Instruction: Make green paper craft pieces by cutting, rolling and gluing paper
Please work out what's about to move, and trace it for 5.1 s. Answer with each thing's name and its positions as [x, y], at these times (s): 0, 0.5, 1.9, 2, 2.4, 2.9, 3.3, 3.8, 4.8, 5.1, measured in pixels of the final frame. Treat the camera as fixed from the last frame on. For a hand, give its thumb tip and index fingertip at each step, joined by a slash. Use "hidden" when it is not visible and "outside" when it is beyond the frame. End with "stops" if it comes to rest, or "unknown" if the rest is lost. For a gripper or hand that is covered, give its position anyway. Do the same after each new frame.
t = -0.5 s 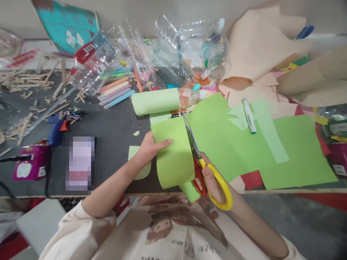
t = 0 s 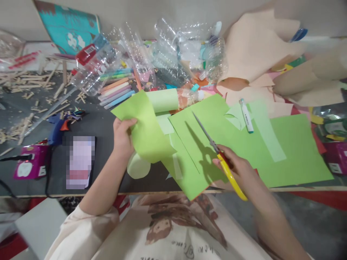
scissors with red and yellow handles: [219, 155] [232, 153] [228, 145] stops
small green paper rectangle: [145, 129] [155, 131] [165, 141] [168, 134] [177, 136] [173, 141] [173, 142] stops
left hand: [140, 119]/[133, 116] [149, 120]/[149, 113] [158, 122]/[160, 116] [156, 121]/[162, 117] [166, 133]/[169, 125] [173, 137]/[171, 124] [171, 138]/[172, 123] [169, 134]/[171, 129] [169, 134]/[171, 130] [169, 133]/[171, 127]
right hand: [212, 160]/[212, 153] [230, 161]/[229, 148] [173, 160]/[169, 159] [176, 151]/[175, 153] [179, 136]/[189, 146] [182, 133]/[186, 131] [178, 137]/[182, 136] [178, 136]/[184, 140] stops

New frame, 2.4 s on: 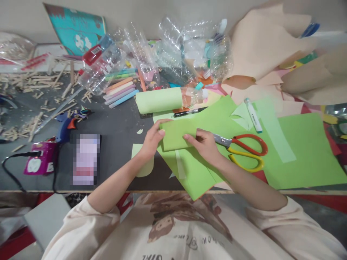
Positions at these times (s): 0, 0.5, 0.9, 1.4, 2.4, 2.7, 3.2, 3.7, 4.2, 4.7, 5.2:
small green paper rectangle: [179, 134] [176, 140] [175, 141] [177, 143] [177, 143] [178, 142] [178, 142] [178, 142] [177, 142] [177, 143] [176, 152]
left hand: [169, 131]/[172, 124] [175, 136]/[174, 122] [173, 136]/[174, 122] [172, 133]/[174, 128] [172, 132]/[174, 129] [172, 132]/[174, 125] [173, 132]/[174, 125] [173, 132]/[174, 129] [173, 132]/[174, 129] [172, 133]/[174, 130] [176, 139]/[179, 134]
right hand: [182, 135]/[192, 145] [185, 131]/[189, 130] [181, 135]/[185, 135] [181, 134]/[187, 139] [182, 133]/[186, 138] [183, 133]/[186, 137] [183, 132]/[186, 138] [183, 132]/[186, 137] [183, 132]/[187, 138] [183, 132]/[187, 140] [179, 140]/[184, 145]

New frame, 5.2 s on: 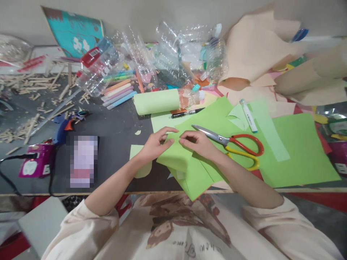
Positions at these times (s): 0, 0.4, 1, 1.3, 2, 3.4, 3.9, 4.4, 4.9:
small green paper rectangle: [175, 152] [183, 133] [175, 127] [176, 126] [176, 126] [180, 123] [181, 124] [181, 122] [183, 121]
left hand: [174, 140]/[177, 134] [173, 138]/[169, 121] [161, 125]/[157, 122] [160, 125]/[160, 125] [161, 126]/[162, 123] [165, 130]/[166, 128] [165, 133]/[167, 121] [166, 132]/[166, 117] [167, 131]/[168, 128]
right hand: [177, 141]/[182, 145] [195, 121]/[199, 130] [189, 127]/[194, 135] [190, 126]/[195, 134] [189, 126]/[194, 133] [193, 122]/[198, 130] [193, 122]/[198, 130] [194, 121]/[199, 129] [196, 121]/[199, 128]

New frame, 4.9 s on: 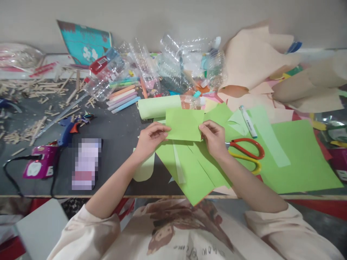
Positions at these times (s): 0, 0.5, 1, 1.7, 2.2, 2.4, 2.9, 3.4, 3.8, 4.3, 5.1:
small green paper rectangle: [184, 125] [183, 148] [182, 134] [179, 140] [178, 145] [173, 146] [176, 136] [178, 136] [177, 142] [179, 152] [179, 146]
left hand: [169, 134]/[170, 132] [167, 150]/[180, 134] [167, 129]/[163, 133] [161, 126]/[159, 131] [168, 133]/[169, 133] [166, 129]/[163, 127] [169, 132]/[168, 133] [175, 142]/[176, 133] [176, 141]/[177, 138] [177, 145]/[179, 147] [169, 139]/[170, 138]
right hand: [197, 125]/[200, 132] [188, 138]/[187, 138] [187, 135]/[189, 137] [186, 137]/[193, 141] [186, 138]/[199, 144] [188, 138]/[197, 143] [183, 141]/[181, 136] [183, 141]/[182, 134] [184, 141]/[182, 139] [182, 145]/[178, 146] [190, 139]/[187, 140]

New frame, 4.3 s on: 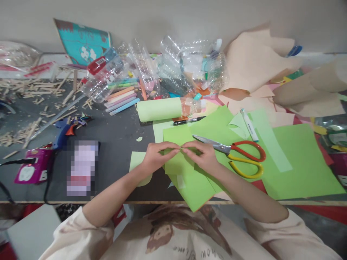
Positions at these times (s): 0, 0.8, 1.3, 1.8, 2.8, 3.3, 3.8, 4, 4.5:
small green paper rectangle: [179, 157] [179, 151] [177, 134] [182, 154] [176, 157] [184, 133] [177, 137] stops
left hand: [178, 150]/[180, 151] [169, 143]/[170, 142] [167, 139]/[159, 119] [168, 140]/[172, 140] [177, 145]/[180, 141] [169, 138]/[164, 121] [171, 142]/[174, 132] [170, 143]/[174, 132] [169, 140]/[173, 132]
right hand: [183, 149]/[179, 151] [191, 144]/[188, 144] [186, 142]/[188, 125] [193, 140]/[186, 138] [187, 144]/[181, 141] [191, 135]/[204, 145] [209, 152]/[205, 138] [239, 163]/[229, 147] [239, 156]/[225, 146]

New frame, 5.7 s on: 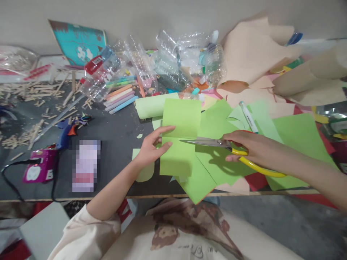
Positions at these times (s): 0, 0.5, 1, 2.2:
scissors with red and yellow handles: [232, 147] [231, 147] [232, 147] [223, 150]
left hand: [171, 142]/[174, 129] [172, 142]/[174, 130] [172, 142]/[174, 129] [174, 146]/[181, 133]
right hand: [223, 158]/[221, 146] [222, 158]/[221, 146] [224, 157]/[220, 145] [214, 161]/[214, 150]

